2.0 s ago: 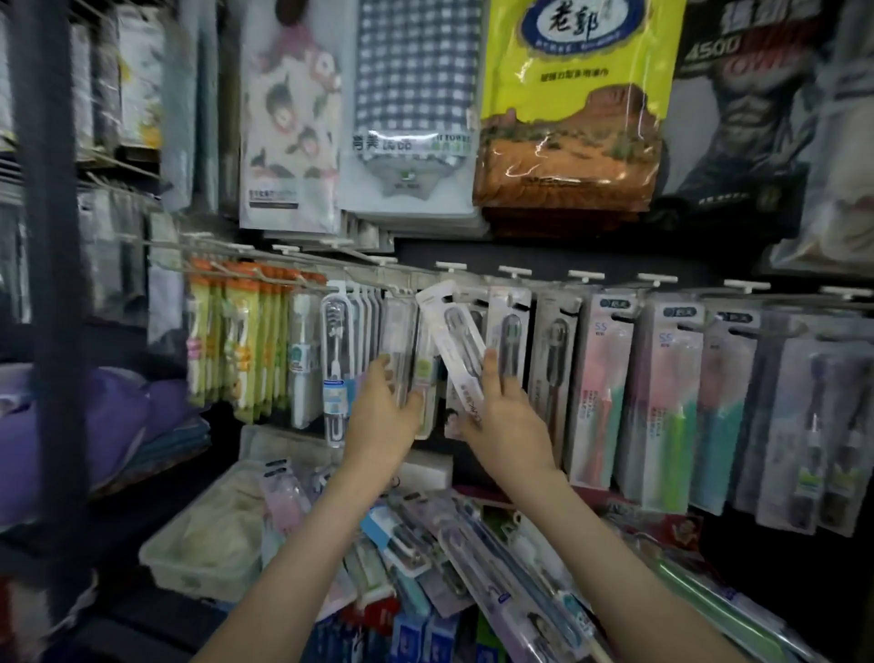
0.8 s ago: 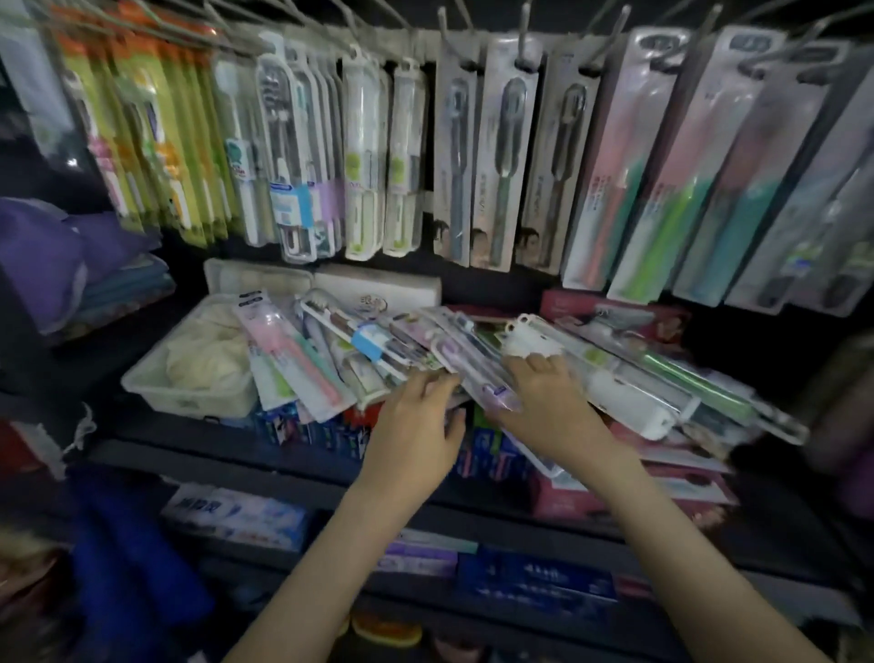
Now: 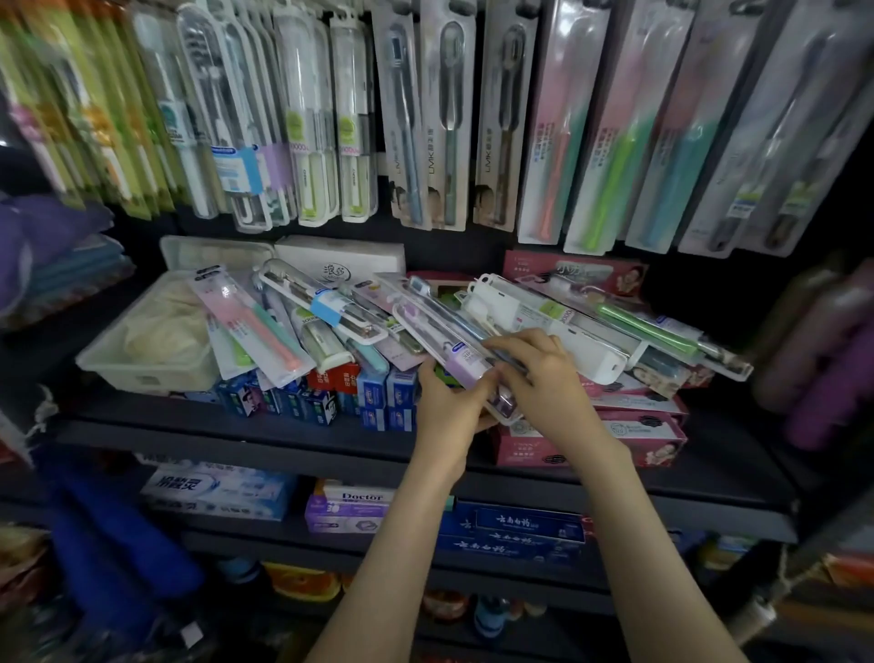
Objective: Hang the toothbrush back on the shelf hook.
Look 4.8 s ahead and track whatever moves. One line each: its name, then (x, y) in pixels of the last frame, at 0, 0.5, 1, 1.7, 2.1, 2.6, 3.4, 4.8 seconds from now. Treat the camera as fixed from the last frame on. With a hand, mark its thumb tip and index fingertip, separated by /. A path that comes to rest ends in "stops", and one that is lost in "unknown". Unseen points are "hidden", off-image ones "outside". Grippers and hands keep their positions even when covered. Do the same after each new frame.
purple toothbrush in clear case: (457, 358) (436, 377) (377, 358) (343, 293) (323, 197) (244, 120) (185, 114) (195, 119)
left hand: (498, 370)/(455, 348) (472, 402)/(422, 350) (411, 398)/(367, 329) (381, 347)/(335, 275) (338, 260)/(303, 187) (220, 152)/(170, 64) (135, 99)/outside (294, 331)/(294, 293)
right hand: (507, 364)/(483, 341) (500, 372)/(483, 348) (500, 393)/(485, 356) (387, 291)/(405, 244) (310, 211)/(326, 135) (237, 137)/(263, 22) (152, 109)/outside (332, 321)/(361, 319)

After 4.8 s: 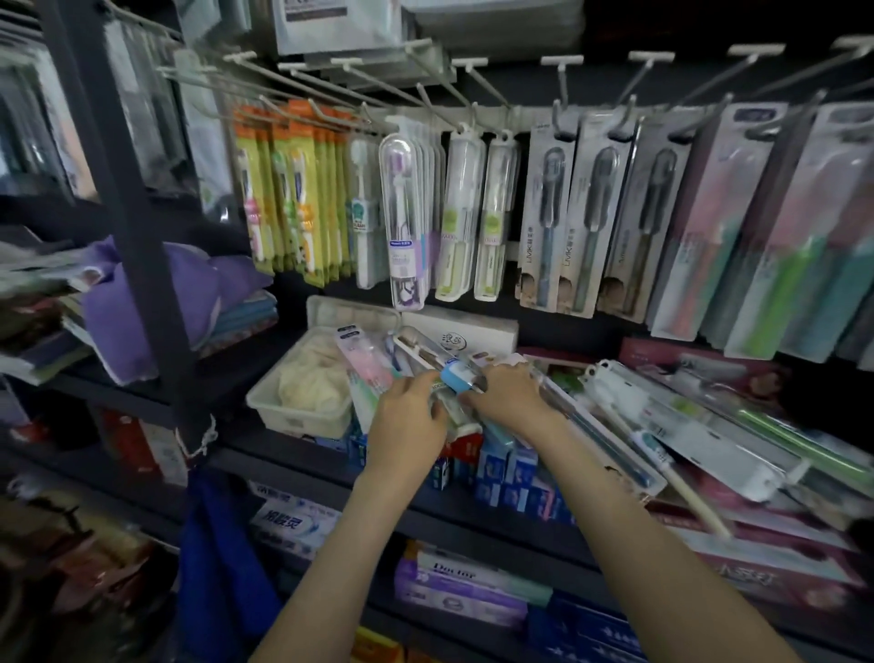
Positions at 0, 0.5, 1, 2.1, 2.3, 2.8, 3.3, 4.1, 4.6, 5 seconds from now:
brown toothbrush in clear case with blue label: (448, 366) (464, 366) (463, 386) (396, 228) (394, 238) (392, 224) stops
pink toothbrush on pastel card: (366, 360) (366, 360) (366, 360) (366, 360) (366, 360) (384, 389) (382, 386) (362, 401) (529, 285) (721, 232)
left hand: (434, 398)/(436, 363) (455, 375)/(443, 364) (487, 385)/(478, 368) (324, 279)/(322, 252) (333, 295)/(338, 270) (383, 368)/(352, 358) (411, 422)/(394, 410) (388, 458)/(383, 428) (482, 340)/(484, 304) (643, 297)/(642, 241)
right hand: (461, 391)/(483, 391) (489, 392)/(500, 364) (494, 410)/(493, 368) (360, 181)/(396, 100) (359, 187)/(396, 114) (394, 263)/(427, 192) (437, 398)/(429, 374) (347, 410)/(373, 367) (536, 342)/(551, 286) (708, 296)/(759, 225)

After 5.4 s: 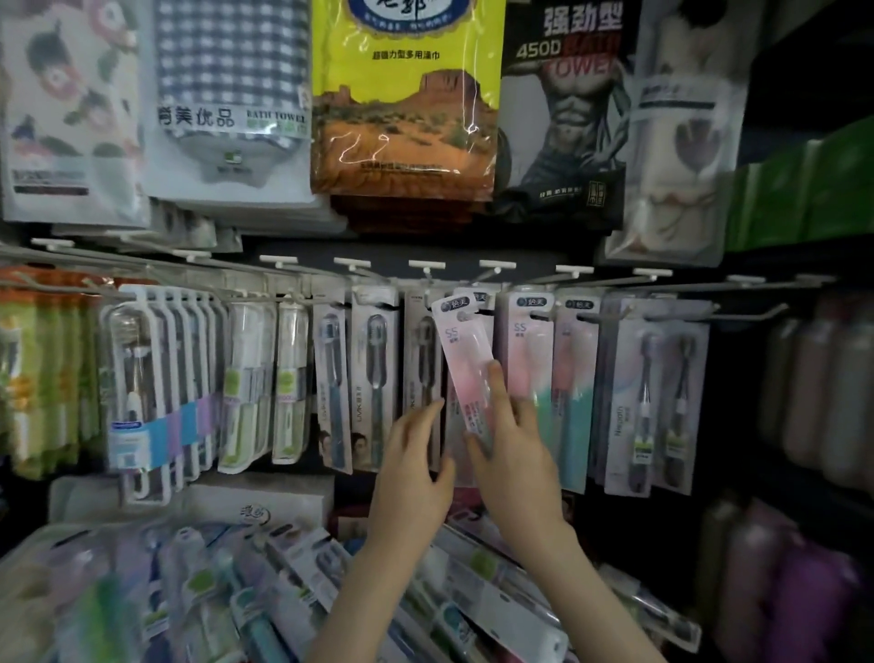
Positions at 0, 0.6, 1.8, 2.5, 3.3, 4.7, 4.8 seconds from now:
pink toothbrush on pastel card: (471, 376) (481, 386) (443, 392) stops
dark gray toothbrush on white card: (386, 632) (386, 632) (326, 521) (419, 378) stops
beige toothbrush in slim clear tube: (468, 649) (468, 649) hidden hidden (439, 614) (320, 453) (290, 428)
left hand: (449, 444)/(443, 391) (417, 481)/(417, 437) (363, 538)/(357, 529) (365, 398)/(345, 331) (414, 616)/(412, 548) (319, 449)/(310, 429) (261, 420)/(254, 397)
right hand: (469, 429)/(499, 358) (463, 438)/(504, 377) (369, 615)/(375, 532) (415, 438)/(450, 358) (446, 632)/(454, 597) (329, 500)/(322, 433) (296, 459)/(287, 417)

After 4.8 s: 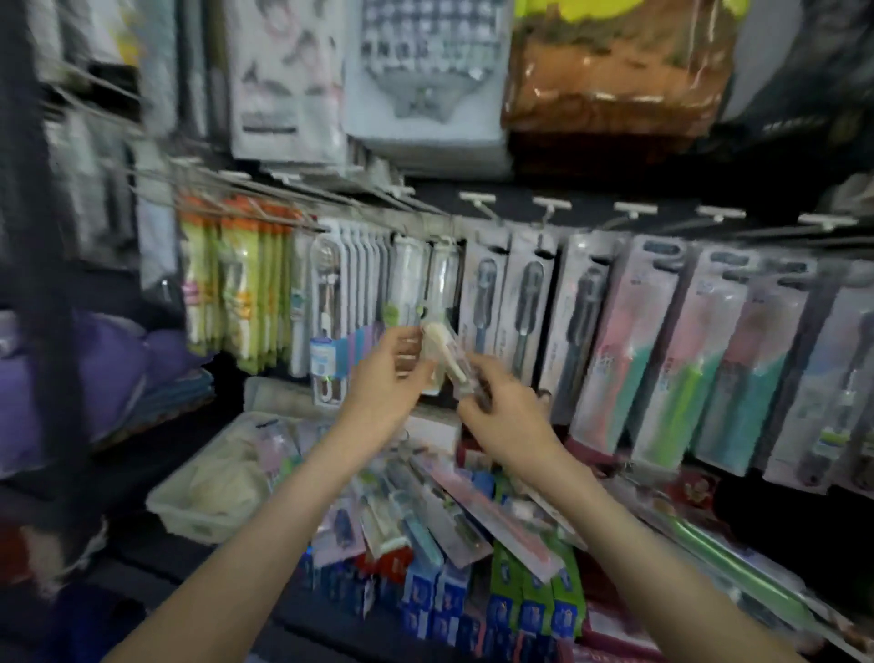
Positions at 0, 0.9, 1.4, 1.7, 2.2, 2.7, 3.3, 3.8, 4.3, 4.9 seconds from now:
beige toothbrush in slim clear tube: (455, 362) (282, 308) (278, 312) (284, 306) (292, 310) stops
toothbrush in white case with green label: (629, 565) (629, 565) (629, 565) (629, 565) (629, 565) (629, 565) (591, 544) (583, 538) (563, 550) (444, 478)
toothbrush in white case with green label: (632, 531) (632, 531) (632, 531) (632, 531) (632, 531) (632, 531) (632, 531) (616, 520) (611, 534) (533, 457)
left hand: (433, 352)/(425, 331) (241, 274)/(253, 253) (200, 302)/(215, 267) (224, 336)/(236, 293) (378, 450)/(390, 415) (572, 551)/(571, 518) (596, 515)/(552, 515) (563, 532)/(569, 513) (552, 545)/(563, 525) (465, 467)/(471, 451)
right hand: (463, 390)/(454, 352) (255, 302)/(254, 225) (246, 290)/(266, 232) (265, 309)/(280, 249) (403, 449)/(392, 410) (646, 619)/(649, 553) (586, 589)/(588, 537) (628, 552)/(641, 514) (645, 570)/(648, 536) (528, 507)/(550, 417)

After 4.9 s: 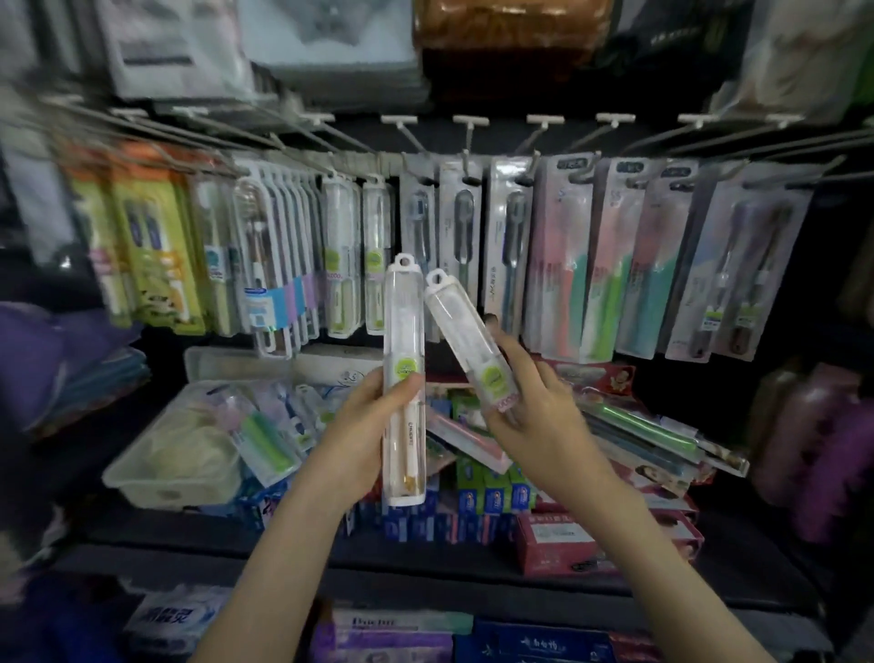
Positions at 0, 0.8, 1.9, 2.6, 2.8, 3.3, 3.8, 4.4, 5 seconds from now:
toothbrush in white case with green label: (404, 383) (278, 296) (327, 291) (365, 270) (368, 270) (373, 263) stops
toothbrush in white case with green label: (481, 362) (363, 278) (385, 264) stops
green toothbrush on pastel card: (649, 431) (649, 431) (649, 431) (649, 431) (649, 431) (649, 431) (620, 420) (579, 442) (526, 374)
left hand: (422, 380)/(426, 370) (313, 284)/(307, 271) (338, 283)/(328, 254) (276, 320)/(275, 301) (291, 324)/(288, 303) (446, 398)/(440, 369) (560, 450)/(552, 411) (540, 470)/(534, 413) (469, 397)/(458, 307)
right hand: (481, 405)/(491, 325) (341, 289)/(356, 209) (309, 240)/(342, 160) (353, 234)/(383, 188) (357, 238)/(390, 191) (475, 379)/(469, 352) (626, 440)/(630, 408) (618, 475)/(594, 433) (543, 418)/(549, 357)

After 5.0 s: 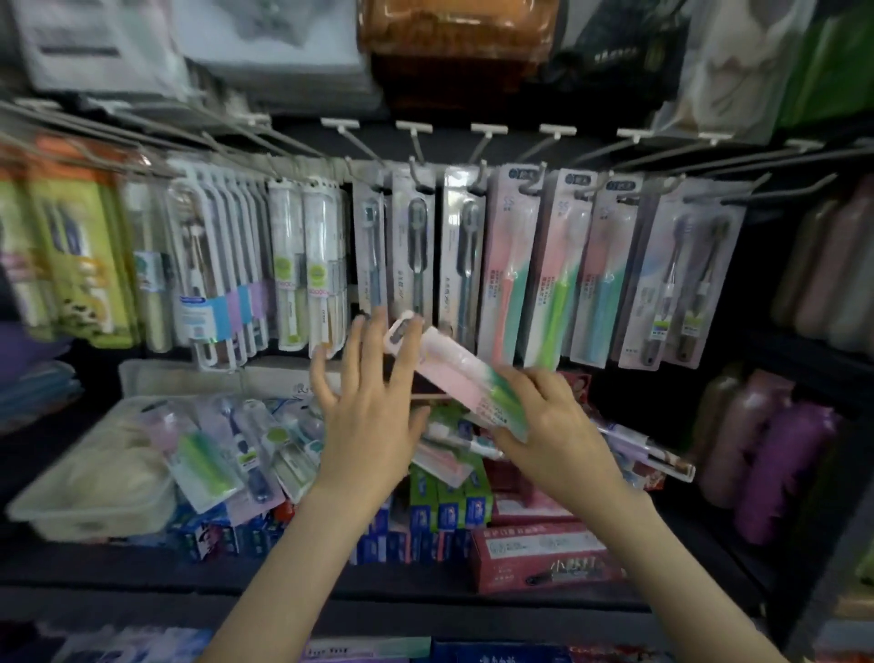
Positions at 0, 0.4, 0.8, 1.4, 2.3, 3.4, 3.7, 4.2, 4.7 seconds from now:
green toothbrush on pastel card: (475, 385) (472, 282) (534, 280) (634, 261) (610, 275) stops
gray toothbrush on white card: (535, 444) (535, 444) (535, 444) (535, 444) (535, 444) (473, 407) (406, 308) (419, 258) (405, 258)
left hand: (420, 410)/(405, 317) (430, 326)/(403, 272) (473, 317)/(453, 264) (562, 313)/(544, 225) (551, 460)/(535, 410) (477, 428)/(446, 381) (390, 368)/(347, 315) (376, 327)/(341, 268) (479, 449)/(475, 411)
right hand: (495, 430)/(500, 367) (479, 339)/(504, 274) (536, 336)/(564, 275) (623, 303)/(668, 261) (566, 469)/(570, 435) (496, 477)/(501, 385) (431, 366)/(433, 282) (408, 297)/(442, 226) (547, 430)/(562, 392)

